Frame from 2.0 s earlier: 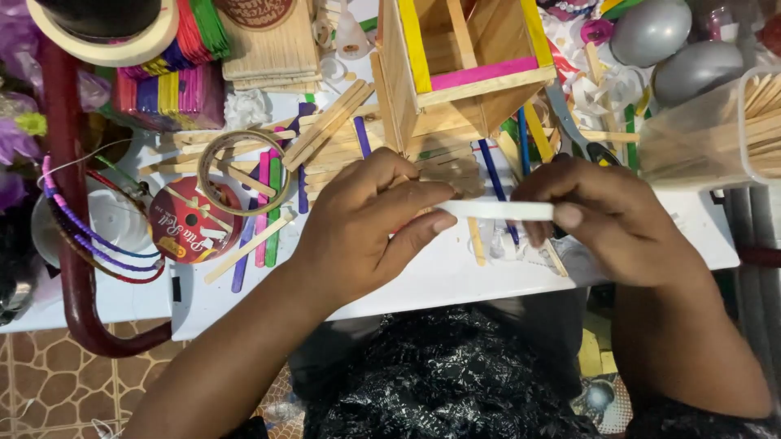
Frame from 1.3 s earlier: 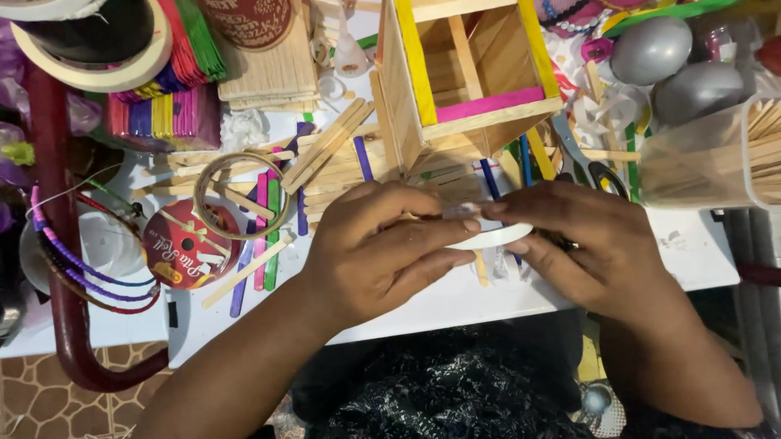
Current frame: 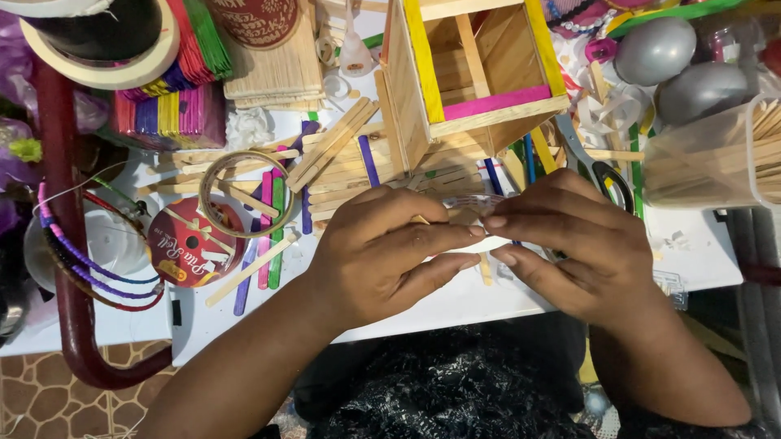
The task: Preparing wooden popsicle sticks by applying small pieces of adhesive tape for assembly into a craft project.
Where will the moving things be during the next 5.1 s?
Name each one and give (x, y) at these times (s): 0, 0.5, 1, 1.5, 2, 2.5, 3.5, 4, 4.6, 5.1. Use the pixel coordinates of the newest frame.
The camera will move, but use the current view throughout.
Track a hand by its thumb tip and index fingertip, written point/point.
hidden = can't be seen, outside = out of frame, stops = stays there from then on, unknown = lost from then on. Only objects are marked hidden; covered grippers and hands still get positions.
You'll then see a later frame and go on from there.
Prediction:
white double-sided tape roll: (481, 227) (478, 231) (480, 244) (522, 298) (527, 292) (499, 295) (510, 301) stops
short wooden popsicle stick piece: (423, 221) (424, 225) (421, 214) (429, 212) (438, 209) (468, 233) hidden hidden hidden (473, 247)
left hand: (473, 259)/(475, 232) (472, 267)/(473, 239) (470, 263)/(474, 231) (480, 284)/(491, 259) (442, 217)/(455, 182) (468, 244)/(480, 218) (473, 280)/(477, 246) (470, 278)/(478, 244) (470, 275)/(480, 244) (469, 265)/(481, 233)
right hand: (497, 253)/(494, 226) (493, 256)/(496, 243) (517, 257)/(512, 244) (566, 305)/(562, 297) (515, 248)/(505, 241) (490, 253)/(504, 247) (490, 264)/(511, 251) (486, 262)/(507, 249) (487, 262)/(505, 249) (488, 247)/(509, 234)

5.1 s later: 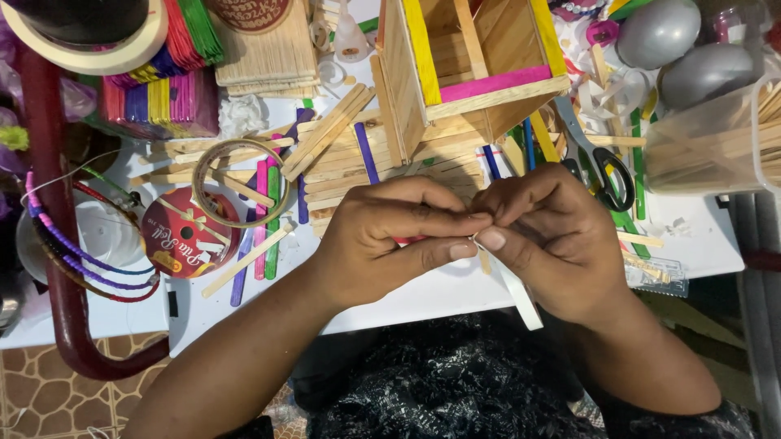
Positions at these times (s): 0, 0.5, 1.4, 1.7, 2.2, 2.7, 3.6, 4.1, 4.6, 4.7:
white double-sided tape roll: (512, 284) (494, 278) (463, 277) (452, 287) (448, 298) (414, 267) (410, 260) stops
short wooden popsicle stick piece: (473, 234) (475, 224) (482, 219) (490, 211) (500, 204) (493, 204) (481, 219) (484, 220) (486, 225) (489, 226)
left hand: (469, 253)/(481, 219) (469, 237)/(466, 213) (488, 255)/(485, 201) (483, 255)/(488, 200) (480, 258)/(489, 197) (477, 232)/(486, 189) (469, 227)/(457, 226) stops
right hand: (489, 234)/(510, 221) (487, 236)/(484, 210) (495, 241)/(500, 225) (505, 224)/(518, 220) (511, 210)/(520, 203) (521, 202)/(533, 207) (508, 219)/(501, 208) (507, 231)/(506, 217) (510, 236)/(507, 220) (513, 237)/(515, 216)

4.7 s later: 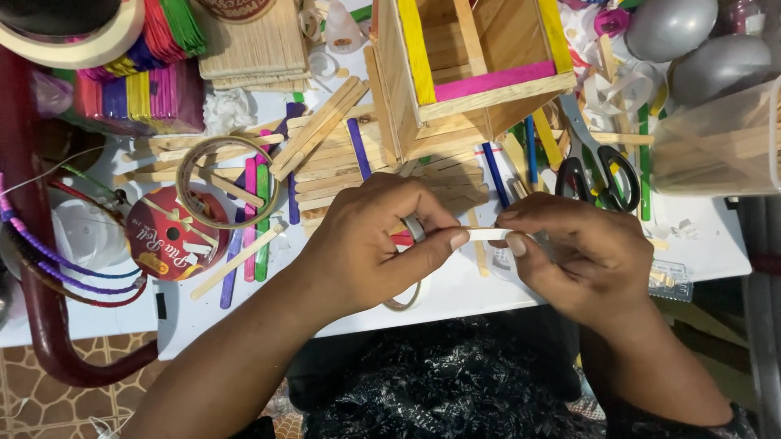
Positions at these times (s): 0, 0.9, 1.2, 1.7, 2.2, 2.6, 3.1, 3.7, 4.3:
white double-sided tape roll: (400, 263) (403, 264) (419, 261) (413, 256) (413, 241) (415, 238) (420, 252) (421, 250) (410, 256)
short wooden popsicle stick piece: (486, 233) (488, 240) (489, 240) (482, 255) (482, 251) (482, 250) (477, 241) (475, 246) hidden
left hand: (459, 239)/(452, 236) (461, 247)/(469, 214) (460, 241)/(455, 241) (464, 260)/(462, 255) (453, 241)/(470, 204) (460, 238)/(469, 217) (465, 254)/(461, 249) (465, 251)/(459, 246) (451, 260)/(444, 262)
right hand: (511, 243)/(514, 221) (522, 246)/(516, 237) (481, 256)/(483, 237) (495, 267)/(491, 252) (496, 261)/(492, 255) (500, 271)/(495, 261) (498, 259)/(482, 238) (477, 256)/(473, 239) (456, 275)/(470, 262)

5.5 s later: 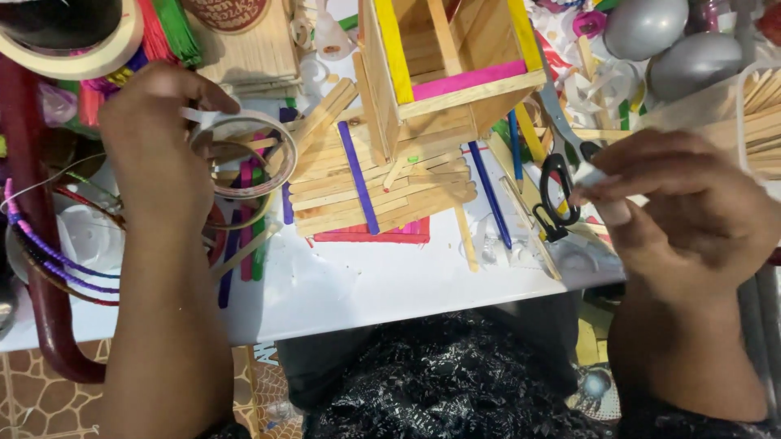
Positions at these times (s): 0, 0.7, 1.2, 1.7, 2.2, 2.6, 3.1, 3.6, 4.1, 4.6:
white double-sided tape roll: (244, 154) (289, 152) stops
short wooden popsicle stick piece: (592, 178) (513, 229) (463, 262) (467, 267) (442, 240) (425, 243) (427, 200) (413, 194) (432, 204) (435, 222)
pale yellow utility knife: (520, 187) (520, 187) (520, 187) (520, 187) (520, 187) (516, 175) (550, 196) (542, 260) (550, 226) (497, 204)
left hand: (195, 116)/(222, 97) (466, 287)/(436, 267) (445, 260)/(432, 256) (463, 269)/(435, 262) (432, 250)/(411, 254) (424, 249)/(396, 249) (422, 213)/(414, 217) (392, 194)/(416, 190) (423, 213)/(418, 196) (438, 233)/(416, 191)
right hand: (608, 194)/(606, 189) (471, 280)/(464, 269) (487, 261)/(502, 262) (485, 276)/(478, 263) (518, 207)/(520, 192) (523, 199)/(534, 178) (564, 222)/(570, 203) (595, 262)/(571, 235) (551, 237)/(535, 245) (486, 239)/(473, 216)

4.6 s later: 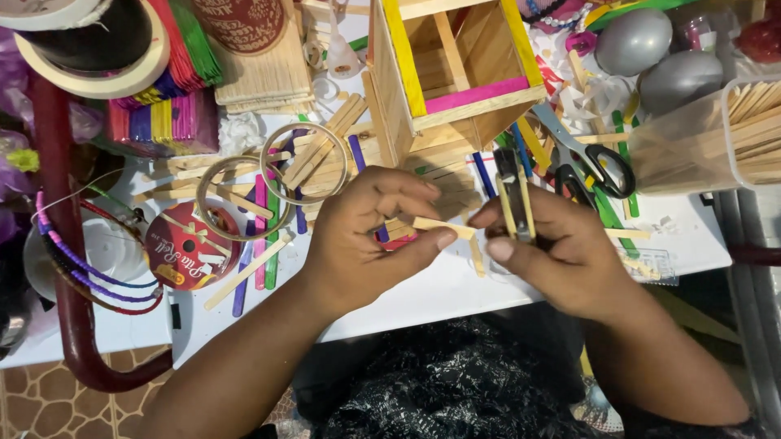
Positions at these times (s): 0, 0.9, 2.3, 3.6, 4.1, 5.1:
short wooden popsicle stick piece: (444, 228) (438, 204) (434, 202) (438, 200) (437, 196) (435, 193)
pale yellow utility knife: (515, 201) (559, 219) (482, 232) (464, 229) stops
left hand: (448, 238)/(427, 198) (438, 238)/(452, 188) (431, 213)/(446, 182) (432, 215)/(430, 183) (433, 211)/(428, 179) (429, 205)/(428, 180)
right hand: (493, 243)/(479, 222) (571, 244)/(550, 194) (484, 257)/(474, 193) (481, 244)/(446, 194) (476, 239)/(445, 187) (478, 233)/(445, 188)

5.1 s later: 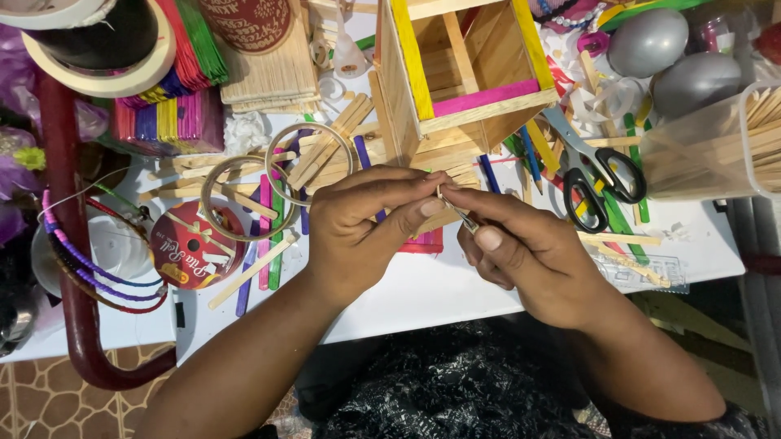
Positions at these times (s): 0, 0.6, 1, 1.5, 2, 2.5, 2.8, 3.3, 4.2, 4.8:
short wooden popsicle stick piece: (442, 195) (446, 198) (449, 200) (449, 202) (448, 203) (442, 198) (418, 188) (436, 196) (400, 182) (408, 194)
pale yellow utility knife: (477, 232) (483, 239) (491, 250) (493, 254) (499, 263) (488, 266) (497, 266) (494, 263) (648, 209) (613, 200)
left hand: (435, 207)/(435, 181) (439, 210)/(440, 185) (438, 210)/(443, 186) (439, 213)/(443, 187) (443, 214)/(444, 190) (433, 208)/(435, 184) (416, 200)/(409, 180) (432, 207)/(426, 187) (390, 180)/(390, 143) (394, 193)/(404, 163)
right hand: (486, 237)/(452, 189) (490, 242)/(454, 198) (492, 244)/(455, 202) (496, 242)/(457, 205) (500, 239)/(464, 202) (497, 239)/(471, 196) (506, 240)/(483, 189) (502, 239)/(480, 204) (521, 171)/(501, 162) (469, 189)/(476, 191)

